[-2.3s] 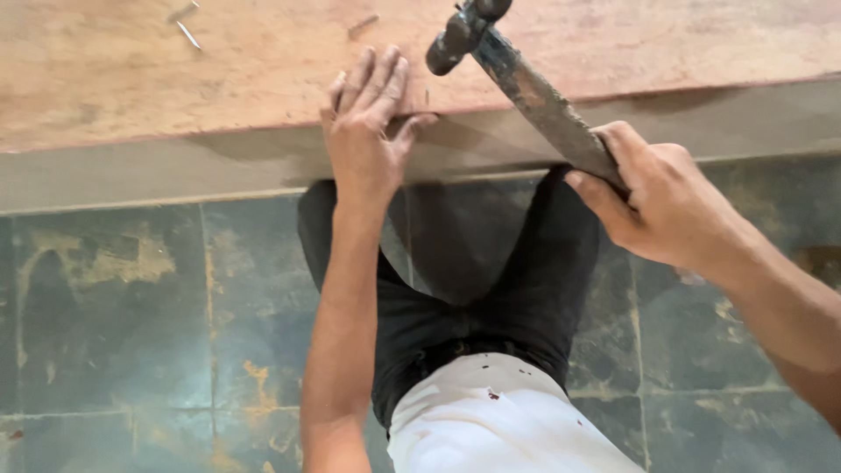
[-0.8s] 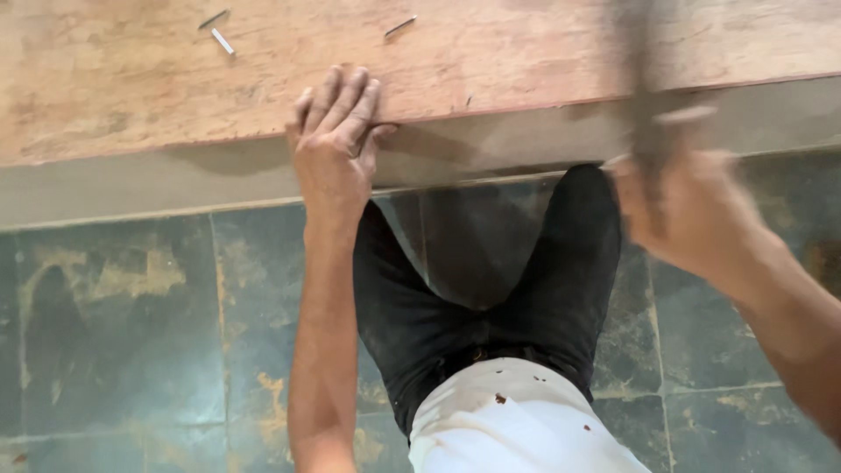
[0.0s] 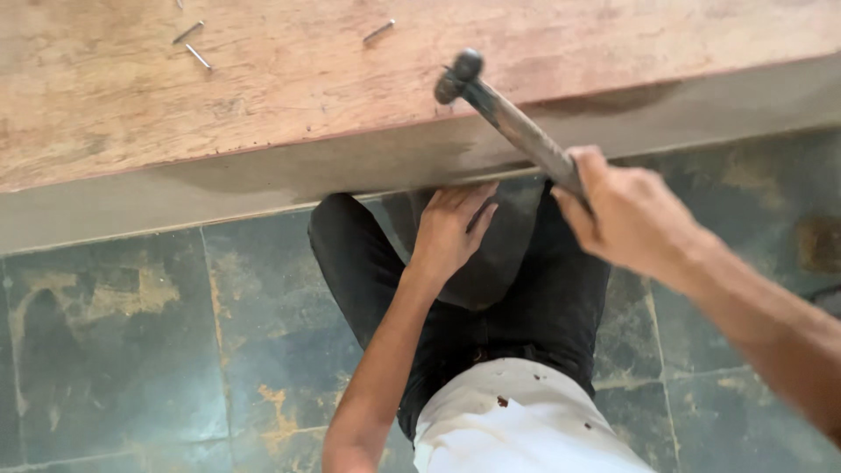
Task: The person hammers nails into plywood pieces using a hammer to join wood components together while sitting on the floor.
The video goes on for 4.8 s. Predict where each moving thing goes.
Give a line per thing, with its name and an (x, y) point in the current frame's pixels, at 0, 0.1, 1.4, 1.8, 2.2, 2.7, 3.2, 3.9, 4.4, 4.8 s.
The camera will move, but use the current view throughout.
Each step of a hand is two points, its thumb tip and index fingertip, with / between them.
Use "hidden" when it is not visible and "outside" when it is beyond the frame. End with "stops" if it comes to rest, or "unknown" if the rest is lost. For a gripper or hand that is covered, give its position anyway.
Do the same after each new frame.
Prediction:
ball-peen hammer with wooden handle: (519, 131) (549, 121) (557, 142) (701, 140) (741, 147) (726, 145) (719, 142) (744, 88) outside (801, 92)
steel nail: (378, 30) (378, 30) (394, 15) (591, 62) (618, 66) (615, 68) (611, 69) (615, 69) (608, 79) (600, 80)
left hand: (489, 212)/(491, 186) (490, 214)/(492, 189) (385, 9)/(380, 16) (579, 63)/(588, 45) (608, 71)/(607, 63) (607, 72)/(605, 65) (604, 75)/(602, 67) (608, 79)/(610, 67) (603, 79)/(605, 73) (602, 97)/(595, 55)
right hand: (568, 202)/(577, 186) (571, 196)/(591, 163) (563, 201)/(571, 190) (674, 197)/(676, 190) (710, 207)/(711, 198) (701, 208)/(701, 204) (703, 209)/(707, 204) (784, 167)/(826, 130) (784, 173)/(814, 140) (774, 168)/(809, 146)

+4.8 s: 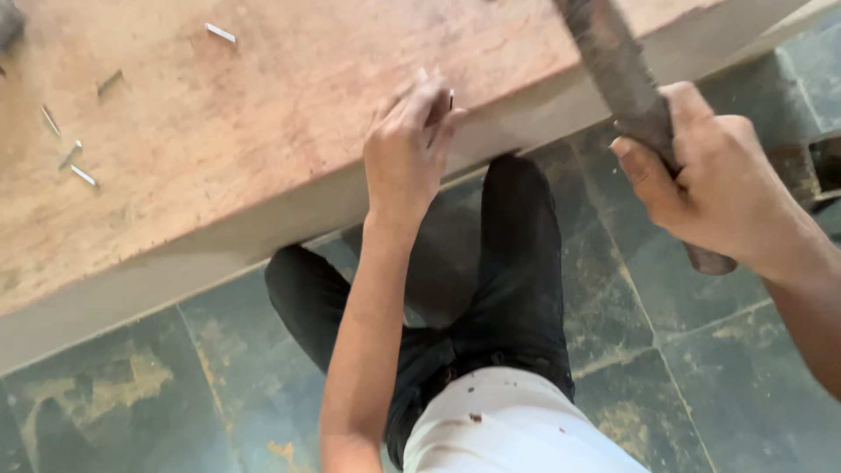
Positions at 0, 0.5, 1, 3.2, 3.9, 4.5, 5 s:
ball-peen hammer with wooden handle: (624, 79) (610, 117) (781, 139) (707, 140) (607, 108) (584, 64) (565, 111)
left hand: (462, 117)/(441, 81) (459, 121)/(434, 71) (643, 38)/outside (616, 103)/(643, 64) (463, 114)/(435, 53) (461, 98)/(437, 58) (456, 113)/(436, 68)
right hand: (622, 154)/(649, 126) (594, 189)/(610, 181) (762, 128)/(732, 134) (669, 146)/(663, 151) (587, 161)/(596, 159) (609, 157)/(635, 123) (643, 180)/(672, 140)

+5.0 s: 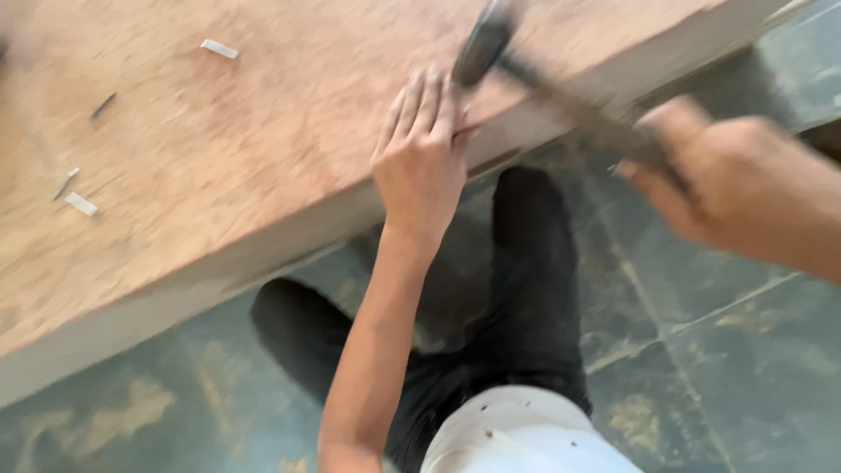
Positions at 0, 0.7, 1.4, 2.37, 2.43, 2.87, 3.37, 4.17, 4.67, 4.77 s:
ball-peen hammer with wooden handle: (578, 112) (551, 146) (538, 164) (574, 138) (573, 144) (587, 170) (587, 182) (679, 185) (784, 99) (784, 92)
steel nail: (219, 49) (219, 49) (219, 49) hidden hidden hidden hidden hidden (602, 32) (600, 36)
left hand: (468, 119)/(446, 74) (425, 206)/(439, 165) (478, 241)/(473, 215) (417, 214)/(409, 185) (398, 192)/(385, 156) (500, 97)/(487, 43) unknown
right hand: (662, 178)/(690, 136) (592, 195)/(610, 160) (574, 213)/(597, 189) (567, 203)/(586, 188) (563, 203)/(580, 193) (563, 224)/(569, 218) (558, 235)/(563, 230) (638, 228)/(638, 227) (751, 156)/(750, 156) (757, 149)/(756, 148)

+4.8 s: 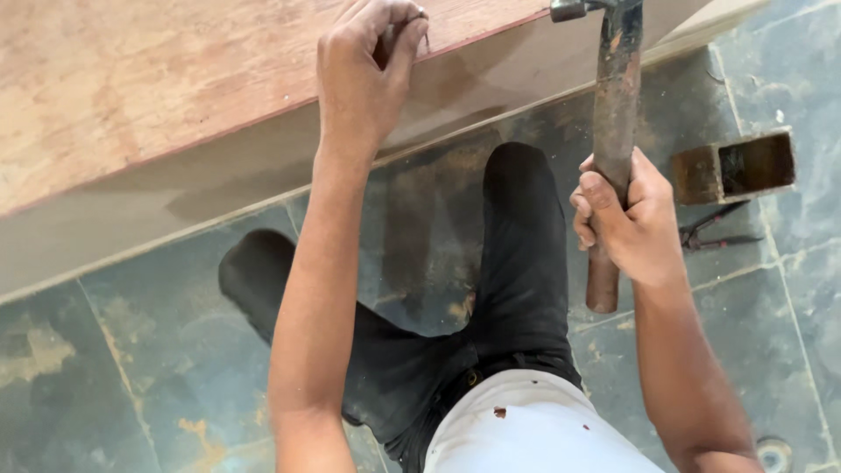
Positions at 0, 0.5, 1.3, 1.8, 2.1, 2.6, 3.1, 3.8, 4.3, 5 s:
ball-peen hammer with wooden handle: (615, 116) (622, 113) (582, 63) (557, 29) outside (563, 39) outside (592, 30) outside (574, 44)
steel nail: (424, 32) (428, 27) (431, 15) (431, 27) (437, 22) (433, 28) (437, 28) (436, 36) stops
left hand: (420, 24)/(412, 23) (425, 30)/(423, 26) (431, 24)/(426, 23) (432, 28)/(426, 19) (431, 29)/(427, 23) (429, 31)/(426, 26) (434, 40)/(430, 28) (444, 63)/outside stops
right hand: (586, 172)/(589, 171) (591, 167)/(595, 162) (602, 140)/(626, 122) (603, 91)/(631, 57) (630, 79)/(661, 54) (621, 98)/(648, 65) (660, 85)/(689, 59) (626, 101)/(650, 73) (643, 71)/(671, 41) (611, 115)/(635, 98)

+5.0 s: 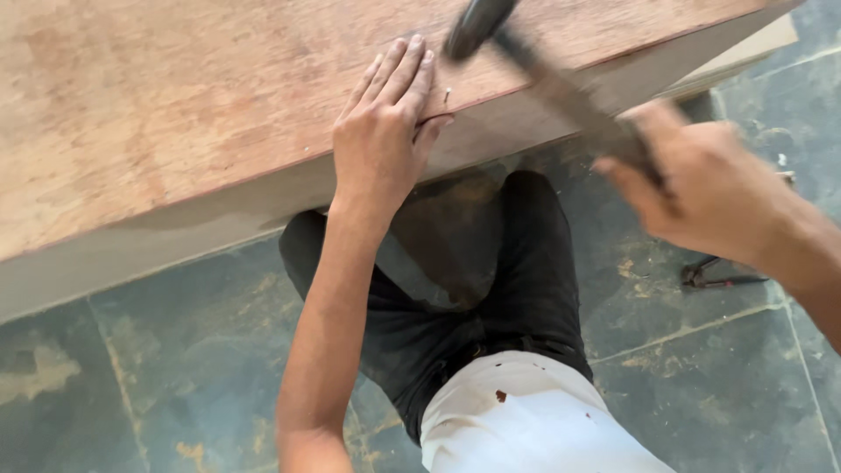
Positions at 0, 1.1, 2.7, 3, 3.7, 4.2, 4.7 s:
ball-peen hammer with wooden handle: (578, 108) (600, 98) (583, 63) (595, 122) (581, 105) (713, 132) (823, 137)
left hand: (451, 119)/(432, 49) (424, 123)/(405, 54) outside outside outside (241, 86)/(243, 72) outside
right hand: (613, 176)/(637, 160) (599, 164)/(613, 153) (561, 145)/(562, 145) (575, 150)/(576, 153) (564, 159)/(569, 165) (679, 186)/(680, 179) (783, 186)/(780, 184)

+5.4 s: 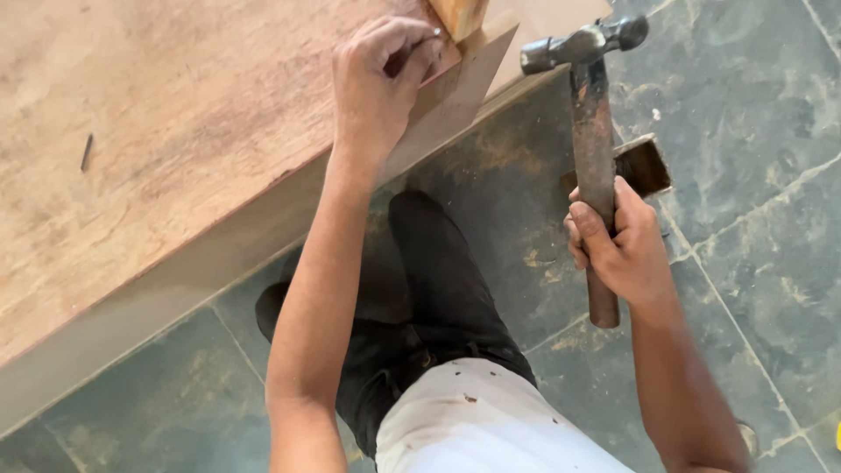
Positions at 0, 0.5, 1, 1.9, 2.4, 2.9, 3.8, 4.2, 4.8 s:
ball-peen hammer with wooden handle: (594, 158) (592, 145) (593, 125) (603, 57) (699, 32) (606, 82) (525, 126) (517, 132) (513, 134)
steel nail: (435, 34) (441, 44) (447, 43) (451, 48) (452, 45) (447, 52) (438, 65) stops
left hand: (431, 50)/(427, 40) (439, 52)/(436, 43) (445, 51)/(441, 42) (447, 59)/(442, 49) (447, 58)/(443, 49) (212, 109)/(210, 93) (207, 127)/(213, 120) (207, 147)/(218, 148) (291, 126)/(299, 126)
right hand: (575, 210)/(577, 207) (576, 199)/(578, 195) (587, 186)/(594, 179) (628, 119)/(650, 87) (622, 96)/(647, 67) (597, 135)/(609, 124) (521, 184)/(534, 176) (513, 186)/(526, 179) (508, 191)/(520, 182)

